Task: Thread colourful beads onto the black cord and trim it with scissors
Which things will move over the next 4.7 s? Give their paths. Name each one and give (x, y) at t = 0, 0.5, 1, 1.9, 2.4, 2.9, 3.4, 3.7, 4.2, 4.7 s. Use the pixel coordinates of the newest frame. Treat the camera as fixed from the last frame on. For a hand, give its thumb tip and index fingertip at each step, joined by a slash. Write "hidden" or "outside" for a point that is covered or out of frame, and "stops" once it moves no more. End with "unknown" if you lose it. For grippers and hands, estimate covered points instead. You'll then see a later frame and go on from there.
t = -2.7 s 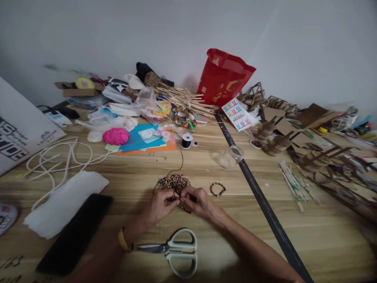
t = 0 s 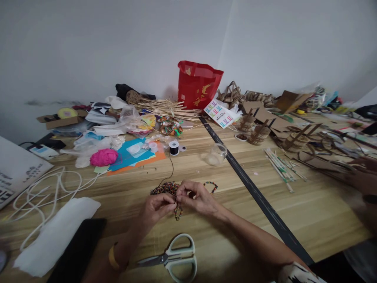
black cord strung with colourful beads: (177, 211) (171, 216) (166, 219) (164, 219) (163, 219) (163, 216) (167, 217) stops
left hand: (177, 208)/(174, 209) (175, 205)/(174, 208) (172, 203)/(172, 207) (169, 202)/(170, 206) (169, 203)/(169, 206) (170, 204)/(168, 208) (173, 211)/(174, 215) (172, 212)/(172, 217) (173, 209)/(171, 214) (174, 210)/(172, 213)
right hand: (177, 199)/(179, 202) (177, 194)/(178, 197) (174, 204)/(169, 202) (173, 203)/(173, 207) (173, 207)/(172, 211) (173, 210)/(172, 216) (174, 210)/(172, 210) (174, 210)/(172, 210) (173, 209)/(174, 213) (175, 205)/(175, 210)

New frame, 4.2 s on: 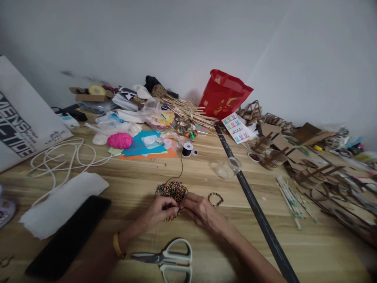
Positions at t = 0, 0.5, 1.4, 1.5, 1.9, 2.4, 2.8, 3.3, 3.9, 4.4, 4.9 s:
black cord strung with colourful beads: (173, 215) (174, 213) (175, 194) (173, 193) (170, 192) (170, 192) (173, 215) (177, 217) (178, 217) (176, 218) (173, 217)
left hand: (181, 210)/(177, 215) (181, 212)/(178, 214) (161, 183)/(159, 184) (156, 179)/(154, 179) (149, 175)/(147, 175) (150, 175)/(148, 175) (178, 201)/(173, 204) (184, 215)/(181, 218) (182, 213)/(179, 218) (185, 215)/(180, 217) (182, 207)/(177, 213)
right hand: (182, 210)/(181, 214) (184, 207)/(183, 212) (194, 200)/(192, 204) (195, 199)/(193, 203) (195, 200)/(194, 203) (193, 200)/(192, 205) (186, 212)/(184, 215) (183, 215)/(183, 216) (184, 214)/(182, 216) (183, 212)/(181, 212) (183, 209)/(181, 209)

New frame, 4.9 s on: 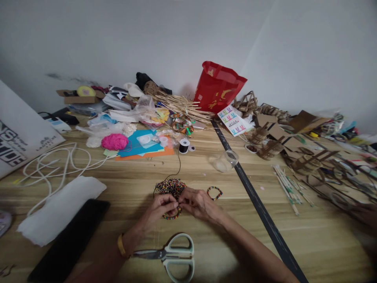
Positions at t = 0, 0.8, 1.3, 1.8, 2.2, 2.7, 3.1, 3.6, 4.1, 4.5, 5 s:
black cord strung with colourful beads: (172, 214) (170, 214) (171, 214) (177, 213) (179, 209) (180, 203) (179, 204) (178, 208) (175, 212) (174, 213) (173, 216)
right hand: (182, 205)/(180, 205) (179, 207)/(179, 210) (178, 205)/(178, 207) (176, 208)/(175, 207) (178, 205)/(176, 205) (181, 199)/(181, 202) (180, 199)/(182, 203) (180, 200)/(183, 204) (177, 211)/(175, 211) (178, 211)/(177, 211) (180, 209)/(180, 211)

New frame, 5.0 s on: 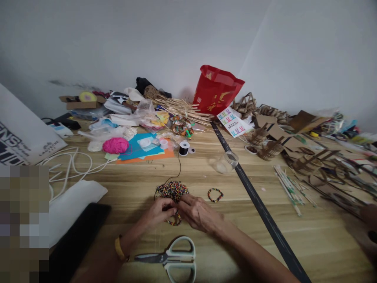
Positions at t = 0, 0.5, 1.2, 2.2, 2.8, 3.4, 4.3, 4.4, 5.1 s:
left hand: (178, 211)/(176, 214) (177, 209)/(177, 214) (179, 210)/(178, 214) (178, 206)/(175, 209) (178, 206)/(176, 211) (178, 207)/(177, 210) (174, 207)/(177, 208) (174, 206)/(178, 206) (177, 205)/(175, 208)
right hand: (181, 212)/(181, 214) (180, 210)/(180, 213) (182, 207)/(180, 210) (179, 210)/(174, 205) (179, 206)/(176, 208) stops

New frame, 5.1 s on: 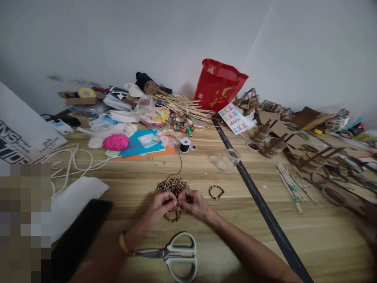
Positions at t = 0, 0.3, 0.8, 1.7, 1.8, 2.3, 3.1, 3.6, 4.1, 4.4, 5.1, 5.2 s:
black cord strung with colourful beads: (173, 215) (172, 215) (172, 215) (173, 213) (173, 213) (175, 211) (177, 209) stops

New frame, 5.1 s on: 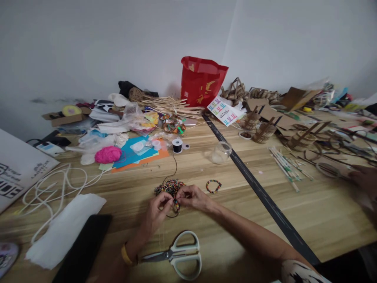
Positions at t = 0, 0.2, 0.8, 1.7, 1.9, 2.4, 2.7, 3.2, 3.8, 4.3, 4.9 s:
left hand: (173, 200)/(173, 204) (173, 199)/(173, 207) (176, 203)/(173, 212) (176, 203)/(171, 213) (172, 199)/(172, 202) (175, 204)/(176, 208) (175, 206)/(175, 208) (179, 208)/(181, 212) (178, 207)/(177, 211) (174, 198)/(170, 199) (175, 199)/(172, 200)
right hand: (177, 202)/(179, 203) (177, 202)/(179, 203) (179, 203)/(177, 205) (179, 201)/(178, 205) (178, 203)/(176, 206) (177, 205)/(176, 204) (175, 202)/(179, 207) (178, 197)/(182, 206) (180, 193)/(183, 202) (179, 192)/(180, 189) (177, 200)/(177, 201)

